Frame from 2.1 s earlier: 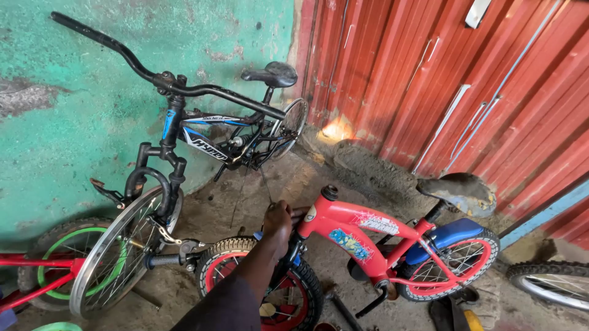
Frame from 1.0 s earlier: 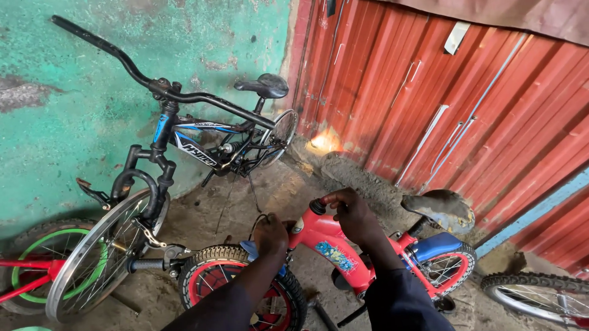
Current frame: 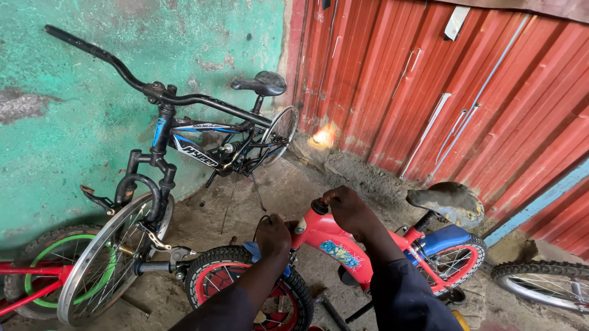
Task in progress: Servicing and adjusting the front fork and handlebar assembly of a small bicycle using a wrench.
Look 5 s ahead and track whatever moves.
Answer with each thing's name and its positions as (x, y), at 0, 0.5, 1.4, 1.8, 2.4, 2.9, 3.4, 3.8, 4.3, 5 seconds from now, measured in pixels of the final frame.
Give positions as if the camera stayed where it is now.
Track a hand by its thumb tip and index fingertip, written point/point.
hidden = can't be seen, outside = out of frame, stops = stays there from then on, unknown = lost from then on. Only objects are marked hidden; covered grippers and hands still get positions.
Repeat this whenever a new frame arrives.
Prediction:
small red child's bicycle with blue fenders: (344, 246) (343, 248) (338, 237) (339, 244) (344, 247) (336, 247) (337, 248) (340, 250) (339, 247) (333, 252)
left hand: (273, 216)/(285, 227) (287, 228)/(273, 222) (277, 215)/(296, 226) (287, 228)/(278, 225) (282, 228)/(274, 224) (280, 223)/(278, 226) (278, 221)/(274, 224) (281, 226)/(275, 226) stops
right hand: (336, 197)/(324, 201) (344, 196)/(326, 189) (343, 194)/(323, 200) (327, 179)/(335, 199) (399, 163)/(351, 171) (345, 176)/(321, 195) (329, 180)/(318, 204) (344, 169)/(324, 198) (335, 182)/(316, 196) (327, 182)/(317, 210)

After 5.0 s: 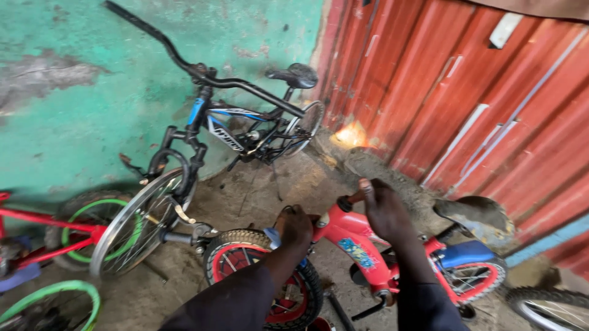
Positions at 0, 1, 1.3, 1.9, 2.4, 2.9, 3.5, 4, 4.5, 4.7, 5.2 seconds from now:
black handlebar with grey grips and brake levers: (201, 238) (201, 238) (201, 238) (241, 221) (240, 215) (237, 224) (232, 204) (220, 187) (231, 180) (235, 179) (244, 171)
small red child's bicycle with blue fenders: (363, 245) (356, 233) (352, 232) (356, 232) (356, 232) (356, 232) (362, 238) (364, 243) stops
left hand: (299, 215)/(296, 216) (305, 209)/(311, 211) (302, 207)/(309, 213) (293, 210)/(294, 217) (251, 213)/(242, 206) (251, 224)/(240, 212) (250, 200)/(232, 190) (237, 169)/(233, 160) (256, 147)/(212, 148) (234, 159)/(226, 162) (255, 138)/(252, 141)
right hand: (364, 175)/(348, 202) (271, 186)/(278, 199) (285, 171)/(289, 184) (301, 177)/(302, 165) (290, 182)/(289, 168) (346, 162)/(351, 154) (357, 193)/(359, 195) stops

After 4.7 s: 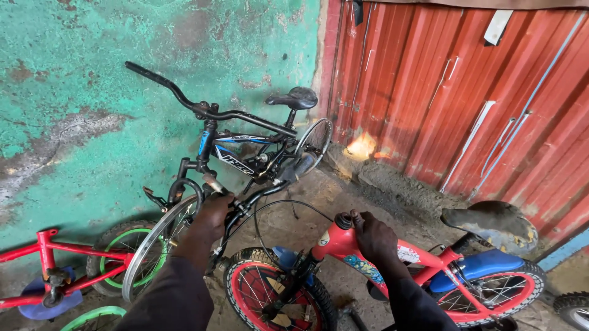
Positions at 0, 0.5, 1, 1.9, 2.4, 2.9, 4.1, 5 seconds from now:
black handlebar with grey grips and brake levers: (241, 208) (246, 200) (261, 206) (296, 239) (309, 224) (295, 203) (345, 171) (364, 159)
left hand: (237, 190)/(231, 193) (251, 169)/(251, 171) (301, 202)/(306, 187) (314, 239)/(314, 222) (306, 234)/(310, 224) (317, 312)/(294, 314) (329, 235)/(329, 230) (338, 212)/(337, 222)
right hand: (355, 210)/(362, 219) (356, 209)/(364, 216) (358, 202)/(356, 215) (312, 228)/(322, 223) (315, 234)/(322, 225) (308, 214)/(325, 217) (355, 181)/(357, 154) (364, 192)/(366, 179)

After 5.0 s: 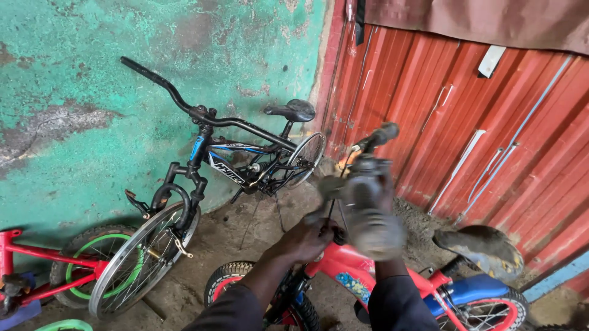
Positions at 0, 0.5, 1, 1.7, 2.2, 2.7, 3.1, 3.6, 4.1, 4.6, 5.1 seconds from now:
black handlebar with grey grips and brake levers: (366, 175) (400, 178) (397, 196) (387, 198) (383, 199) (386, 197) (394, 194) (402, 197) (378, 198) (408, 201) (384, 194)
left hand: (335, 226)/(333, 235) (342, 264)/(345, 252) (331, 239)/(337, 230) (340, 255)/(338, 232) (343, 251)/(341, 228) (335, 230)/(340, 222) (340, 232)/(343, 225) (342, 231)/(346, 230) (343, 235)/(345, 238) (346, 235)/(348, 226) (346, 246)/(347, 221)
right hand: (362, 208)/(365, 195) (375, 165)/(376, 166) (384, 169)/(382, 175) (369, 177)/(377, 171) (365, 177)/(380, 170) (371, 178)/(381, 171) (377, 173)/(380, 171) (387, 178)/(384, 185) (357, 184)/(376, 173) (382, 178)/(380, 187) (356, 177)/(349, 197)

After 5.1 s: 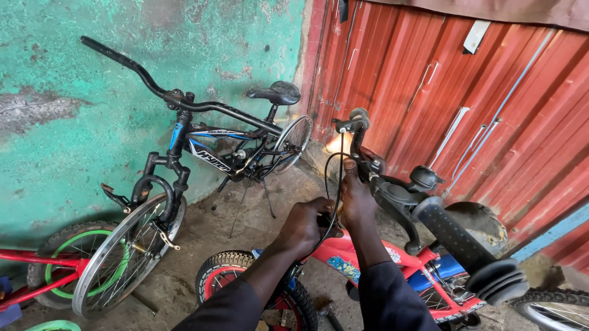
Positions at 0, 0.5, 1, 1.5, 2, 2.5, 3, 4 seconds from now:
black handlebar with grey grips and brake levers: (374, 177) (376, 180) (382, 179) (375, 178) (354, 193) stops
left hand: (337, 232)/(337, 206) (328, 213)/(334, 209) (333, 221)/(336, 211) (330, 211)/(324, 191) (334, 231)/(334, 214) (339, 229)/(336, 215) (335, 227)/(333, 216) (334, 231)/(333, 214)
right hand: (344, 161)/(338, 182) (342, 178)/(341, 182) (359, 152)/(351, 167) (347, 161)/(352, 170) (324, 177)/(348, 165) (331, 185)/(347, 171) (329, 168)/(331, 187) (330, 181)/(344, 172)

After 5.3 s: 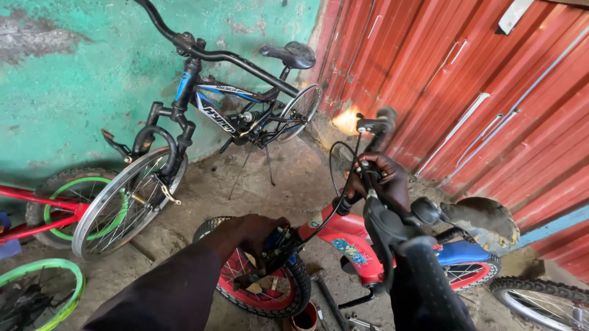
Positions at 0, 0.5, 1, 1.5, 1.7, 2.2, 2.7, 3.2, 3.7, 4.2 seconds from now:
black handlebar with grey grips and brake levers: (372, 184) (374, 177) (369, 175) (368, 182) (369, 182) (364, 175) (359, 179) (366, 186) (370, 197) (384, 201)
small red child's bicycle with blue fenders: (355, 243) (355, 242) (354, 243) (354, 242) (356, 242) (354, 243) (353, 244) (356, 249) (362, 256) (363, 258)
left hand: (262, 274)/(284, 226) (266, 276)/(286, 222) (264, 277)/(284, 223) (266, 274)/(284, 223) (267, 275)/(284, 223) (265, 274)/(282, 224) (257, 282)/(276, 227) (284, 281)/(257, 230) (281, 301)/(249, 264) (262, 317)/(254, 306)
right hand: (340, 182)/(351, 163) (361, 170)/(358, 159) (359, 178)/(354, 161) (342, 181)/(355, 172) (341, 179)/(352, 170) (345, 183)/(352, 161) (339, 181)/(368, 143) (347, 195)/(365, 152) (366, 218)/(365, 165) (368, 217)/(374, 168)

